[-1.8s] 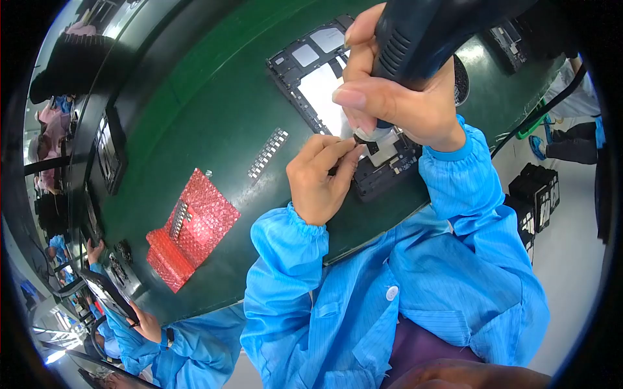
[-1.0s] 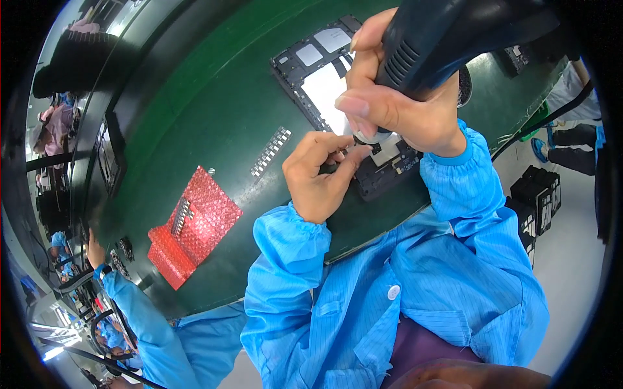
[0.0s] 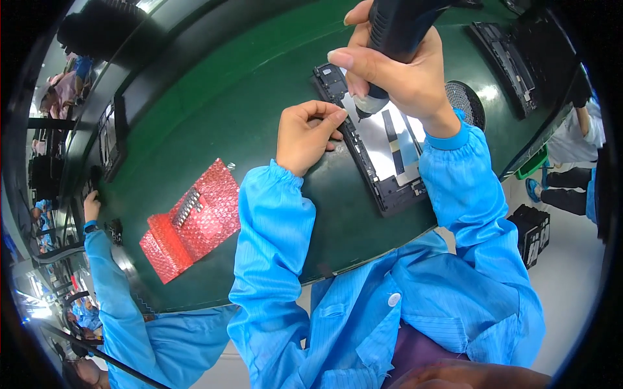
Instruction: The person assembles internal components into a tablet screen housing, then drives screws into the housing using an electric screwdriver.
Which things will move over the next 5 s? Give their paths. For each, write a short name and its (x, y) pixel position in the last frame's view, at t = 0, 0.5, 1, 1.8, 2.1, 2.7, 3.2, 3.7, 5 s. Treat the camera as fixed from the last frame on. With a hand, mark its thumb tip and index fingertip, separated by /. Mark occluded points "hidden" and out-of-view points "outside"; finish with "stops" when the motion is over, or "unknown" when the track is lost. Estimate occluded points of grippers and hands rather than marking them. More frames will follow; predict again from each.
black electric screwdriver: (394, 34) (377, 37) (367, 41) (375, 51) (380, 49) (446, 43) (510, 70) (489, 55) (477, 49)
strip of small circuit boards: (187, 208) (187, 208) (187, 208) (187, 208) (192, 208) (206, 209) (266, 207) (255, 188) (258, 183)
red bubble wrap bag: (193, 222) (193, 222) (193, 222) (193, 222) (206, 216) (217, 210) (199, 218) stops
left hand: (343, 112)/(341, 112) (344, 112)/(340, 108) (342, 111)/(336, 108) (333, 118)/(329, 112) (204, 188)/(197, 181) (185, 196)/(180, 175) (243, 199)/(236, 181) (231, 194)/(223, 187) (403, 221)/(400, 225)
right hand: (341, 56)/(353, 23) (324, 66)/(328, 31) (319, 65)/(329, 37) (330, 77)/(332, 44) (333, 79)/(331, 48) (381, 49)/outside (485, 58)/(494, 46) (457, 54)/(465, 43) (443, 59)/(458, 6)

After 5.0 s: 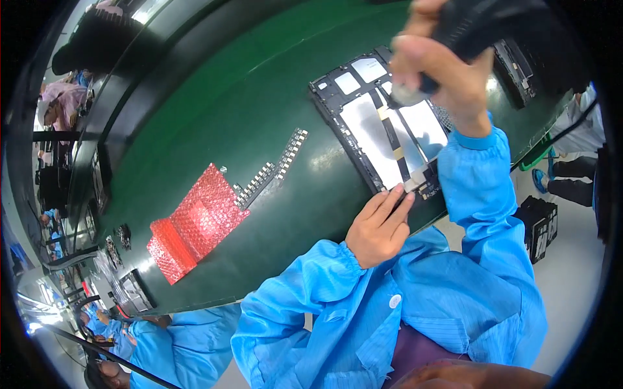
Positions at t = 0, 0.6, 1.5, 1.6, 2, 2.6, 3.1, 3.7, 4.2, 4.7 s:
black electric screwdriver: (458, 37) (353, 46) (356, 57) (345, 63) (359, 64) (520, 61) (454, 70) (428, 77) (511, 50) (482, 39)
black tablet screen housing: (385, 126) (377, 140) (382, 148) (382, 148) (382, 148) (339, 89) (234, 24) stops
black tablet screen housing: hidden hidden hidden hidden hidden outside outside outside (373, 117) (383, 115)
strip of small circuit boards: (291, 153) (291, 153) (274, 140) stops
left hand: (402, 219)/(398, 223) (412, 222)/(413, 216) (279, 156)/(285, 145) (279, 161)/(287, 149) (311, 170)/(319, 152) (376, 161)/(370, 134) (301, 49)/(305, 30) (307, 16)/(306, 2) (365, 196)/(375, 165) (397, 195)/(411, 177)
right hand: (421, 51)/outside (305, 81)/(315, 47) (305, 85)/(310, 52) (307, 111)/(308, 70) (313, 85)/(319, 47) (480, 57)/(490, 22) (403, 111)/(407, 61) (393, 114)/(402, 83) (483, 45)/(494, 34) (449, 38)/(459, 25)

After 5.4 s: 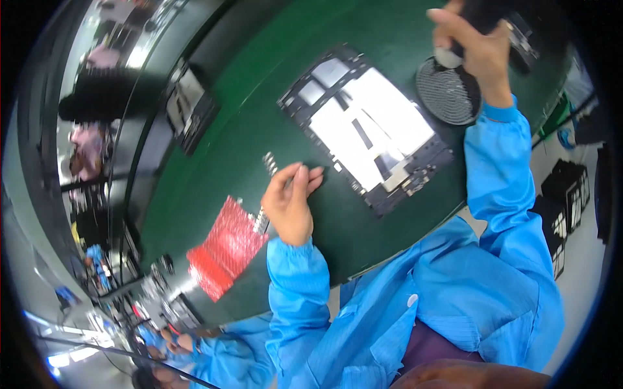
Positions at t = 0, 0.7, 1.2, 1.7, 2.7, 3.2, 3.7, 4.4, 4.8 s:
black electric screwdriver: (477, 18) (455, 15) (291, 80) (280, 91) (278, 92) (269, 106) (263, 115) (266, 112) (281, 93)
left hand: (302, 172)/(302, 165) (308, 154)/(302, 141) (317, 134)/(316, 133) (317, 135)/(315, 133) (315, 133)/(315, 134) (325, 152)/(316, 144) (326, 150)/(319, 144) (314, 152)/(309, 145) (314, 137)/(315, 137)
right hand: (430, 15)/outside (397, 25)/outside (252, 116)/(240, 60) (251, 135)/(242, 99) (250, 135)/(248, 96) (250, 150)/(244, 107) (258, 163)/(240, 129) (254, 158)/(240, 119) (256, 137)/(244, 103)

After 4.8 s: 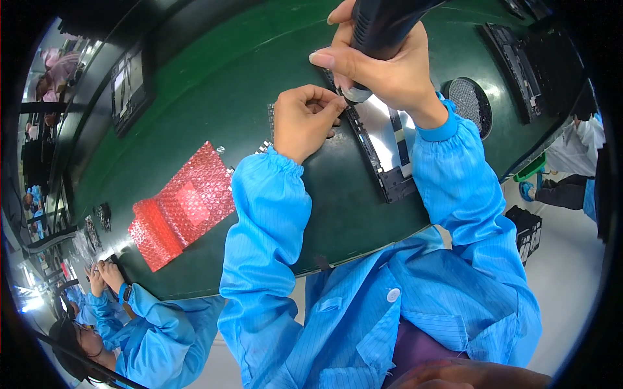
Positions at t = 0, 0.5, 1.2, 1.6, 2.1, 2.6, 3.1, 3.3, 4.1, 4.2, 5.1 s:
black electric screwdriver: (382, 31) (374, 33) (412, 35) (397, 49) (395, 49) (380, 51) (381, 50) (381, 50) (382, 52) (380, 53) (368, 33)
left hand: (342, 100)/(340, 101) (341, 102)/(339, 103) (336, 121)/(330, 119) (339, 126)/(336, 121) (340, 125)/(335, 118) (340, 128)/(333, 121) (340, 126)/(317, 98) (339, 126)/(319, 99) (338, 126)/(318, 102) (342, 127)/(320, 102) (360, 135)/(351, 112)
right hand: (323, 61)/(330, 20) (319, 71)/(335, 34) (337, 54)/(356, 7) (326, 95)/(351, 45) (323, 65)/(339, 14) (315, 88)/(329, 39) (317, 102)/(333, 53) unknown

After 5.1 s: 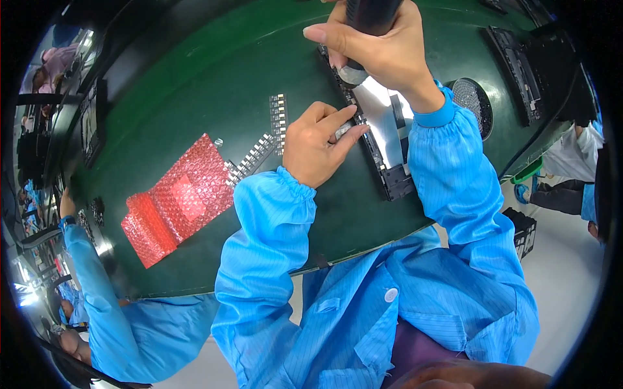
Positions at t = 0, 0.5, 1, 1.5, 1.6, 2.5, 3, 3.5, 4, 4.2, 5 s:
black electric screwdriver: (379, 28) (372, 19) (382, 23) (547, 181) (543, 191) (468, 77) (446, 62) (520, 59) (527, 76) (510, 67) (515, 83)
black tablet screen housing: (389, 119) (389, 119) (389, 119) (389, 119) (389, 119) (176, 27) (202, 16) stops
black tablet screen housing: hidden hidden hidden hidden outside outside outside (341, 7) (388, 132) (387, 128) (385, 126)
left hand: (362, 131)/(353, 108) (363, 131)/(354, 108) (362, 130)/(354, 109) (350, 168)/(345, 144) (357, 198)/(350, 167) (136, 81)/(145, 79) (225, 35)/(238, 9) (289, 45)/(297, 16) (369, 219)/(381, 186) (376, 217)/(387, 187) (377, 203)/(386, 178)

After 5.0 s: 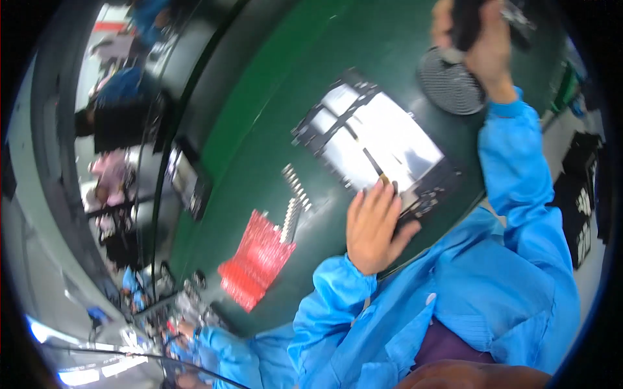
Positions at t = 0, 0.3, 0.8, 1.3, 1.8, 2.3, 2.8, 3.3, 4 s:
black electric screwdriver: (465, 19) (467, 25) (469, 32) (462, 34) (472, 26) (473, 26) (475, 22) (396, 70) (290, 133)
strip of small circuit boards: (297, 187) (298, 190) (303, 189) (314, 197) (316, 199) (317, 197) (315, 190) (315, 177) hidden
strip of small circuit boards: (290, 220) (287, 219) (283, 217) (283, 217) (283, 216) (267, 202) stops
left hand: (402, 218)/(395, 196) (293, 185)/(283, 181) (291, 222)/(279, 212) (306, 212)/(293, 202) (290, 223)/(276, 214) (302, 218)/(290, 210) (304, 213)/(296, 213) (317, 186)/(313, 180) (332, 158)/(330, 156)
right hand: (520, 24)/outside (502, 16)/outside (517, 20)/outside unknown

